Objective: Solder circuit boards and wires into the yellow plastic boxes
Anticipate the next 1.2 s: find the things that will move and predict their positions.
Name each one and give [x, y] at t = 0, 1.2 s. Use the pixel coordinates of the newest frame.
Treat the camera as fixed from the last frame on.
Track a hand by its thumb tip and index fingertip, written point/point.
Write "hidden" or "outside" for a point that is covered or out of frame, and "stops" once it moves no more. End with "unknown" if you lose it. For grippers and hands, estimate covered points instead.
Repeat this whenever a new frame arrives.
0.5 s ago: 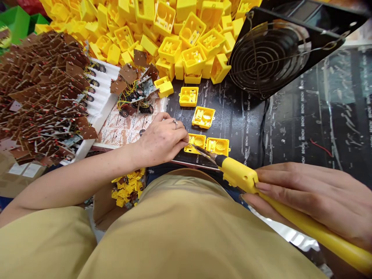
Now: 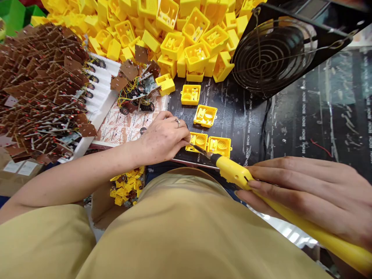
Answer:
yellow soldering gun: [235, 173] [266, 126]
right hand: [245, 188]/[253, 192] [217, 159]/[225, 141]

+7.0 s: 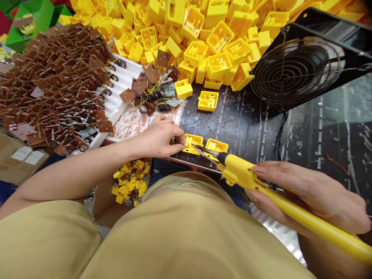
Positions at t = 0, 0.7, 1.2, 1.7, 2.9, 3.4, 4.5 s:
yellow soldering gun: [241, 172] [227, 171] [228, 169] [270, 137] [271, 129] [296, 103] [305, 121]
brown circuit board with wires: hidden hidden hidden hidden hidden [217, 129] [227, 135]
right hand: [246, 185]/[250, 177] [232, 182]/[239, 189] [238, 183]/[245, 192] [252, 164]/[249, 151] [237, 153]/[235, 146] [229, 141]/[233, 132] [233, 150]/[247, 145]

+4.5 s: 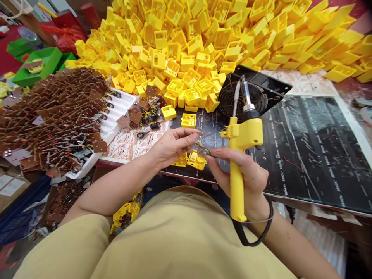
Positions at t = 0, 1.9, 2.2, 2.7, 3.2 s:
yellow soldering gun: [245, 134] [241, 179] [229, 179] [236, 179] [259, 162]
left hand: [204, 137]/[200, 135] [190, 151]/[187, 152] [192, 150]/[187, 152] [192, 150]/[187, 153] [188, 149]/[187, 153]
right hand: [208, 158]/[213, 153] [250, 193]/[252, 176] [235, 196]/[238, 195] [243, 198]/[246, 195] [246, 194]/[260, 158]

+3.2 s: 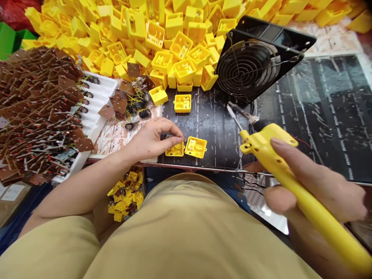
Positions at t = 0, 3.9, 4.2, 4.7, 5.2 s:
yellow soldering gun: [270, 147] [266, 120] [211, 120] [221, 122] [230, 119]
yellow plastic box: [183, 103] [183, 103] [198, 144] [202, 148] [206, 143]
yellow plastic box: [158, 95] [158, 95] [178, 99] [178, 140] [175, 142]
left hand: [183, 138]/[183, 142] [183, 122]/[184, 103] [181, 101]/[178, 93] [183, 143]/[173, 127] [181, 148]/[179, 126]
right hand: [253, 185]/[272, 142] [228, 148]/[226, 140] [189, 154]/[197, 139] [196, 157]/[205, 137] [206, 153]/[207, 135]

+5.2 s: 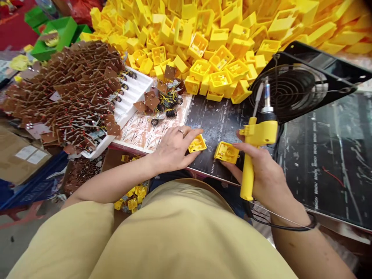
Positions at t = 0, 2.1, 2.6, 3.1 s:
yellow soldering gun: [260, 133] [302, 165] [265, 168] [241, 168]
left hand: [200, 152]/[202, 131] [197, 139]/[196, 142] [193, 137]/[192, 139] [198, 138]/[195, 139]
right hand: [224, 162]/[232, 144] [339, 169]/[339, 147] [265, 178]/[291, 159] [246, 181]/[254, 185]

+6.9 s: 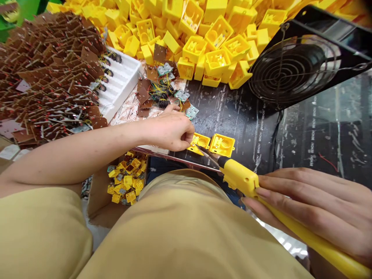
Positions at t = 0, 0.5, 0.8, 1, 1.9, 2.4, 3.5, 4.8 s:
yellow soldering gun: [241, 177] [254, 171] [279, 151] [295, 140] [244, 76] [270, 94] hidden [260, 178]
yellow plastic box: [222, 145] [222, 145] [222, 145] [222, 145] [222, 145] [222, 145] [222, 145] [213, 145]
brown circuit board with wires: [192, 112] [192, 112] [192, 112] [188, 115] [209, 105] [231, 118] [214, 123] hidden
left hand: [185, 142]/[182, 146] [185, 142]/[183, 147] [186, 143]/[183, 146] [189, 121]/[188, 121] [163, 92]/[168, 89] [162, 101]/[164, 98] [228, 109]/[215, 123] [205, 135]/[199, 139]
right hand: [246, 192]/[256, 196] [258, 194]/[270, 193] unknown

